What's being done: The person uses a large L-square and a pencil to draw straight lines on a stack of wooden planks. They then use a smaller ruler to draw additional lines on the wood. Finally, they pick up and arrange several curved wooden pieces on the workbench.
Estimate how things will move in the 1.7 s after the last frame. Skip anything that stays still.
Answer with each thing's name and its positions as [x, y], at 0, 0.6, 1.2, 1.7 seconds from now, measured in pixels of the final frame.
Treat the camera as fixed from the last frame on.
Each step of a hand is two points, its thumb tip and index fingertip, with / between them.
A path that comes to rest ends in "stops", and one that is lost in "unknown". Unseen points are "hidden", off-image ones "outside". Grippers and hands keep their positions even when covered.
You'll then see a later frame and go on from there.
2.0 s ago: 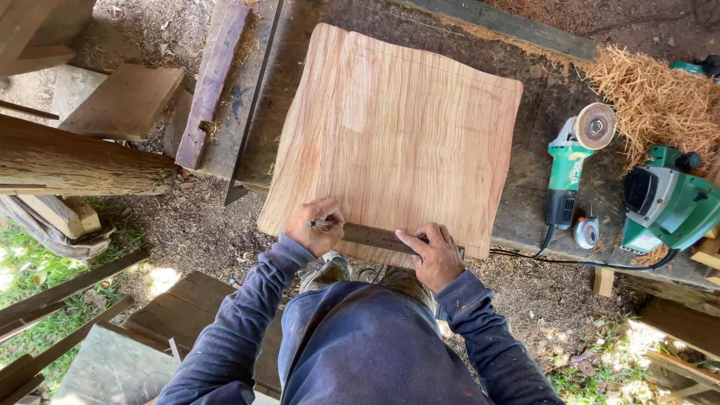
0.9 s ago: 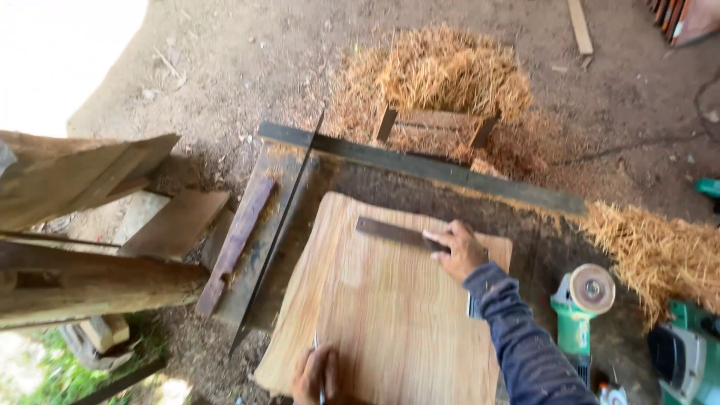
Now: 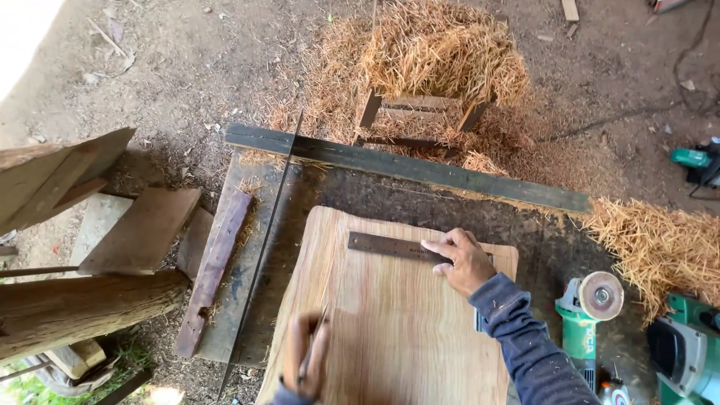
metal L-square ruler: [411, 250] [416, 250] [415, 251] [448, 262]
pencil: [313, 341] [352, 230] [354, 230] [201, 306]
left hand: [327, 330]/[327, 318] [369, 234]/[367, 233] [369, 232]/[368, 231] [252, 306]/[223, 300]
right hand: [435, 272]/[424, 243] [439, 272]/[428, 244] [438, 272]/[428, 244] [455, 294]/[461, 265]

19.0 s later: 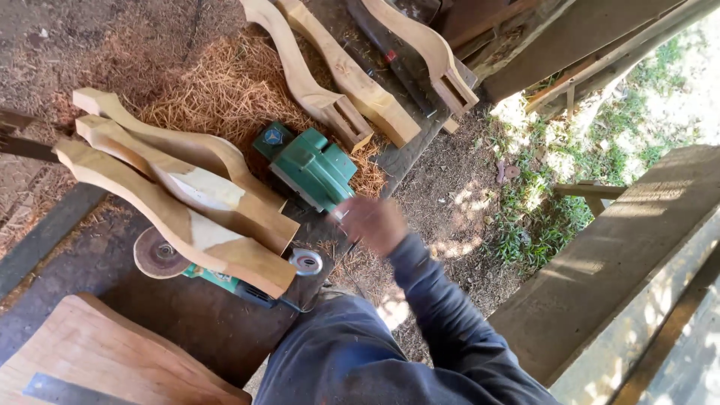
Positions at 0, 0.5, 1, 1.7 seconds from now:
curved wooden leg with mortise slot: [425, 43] [431, 33] [401, 51] [419, 39]
right hand: [346, 213]/[339, 215] [476, 78]/[457, 90] [426, 106]/[446, 83] [431, 62]/[428, 57]

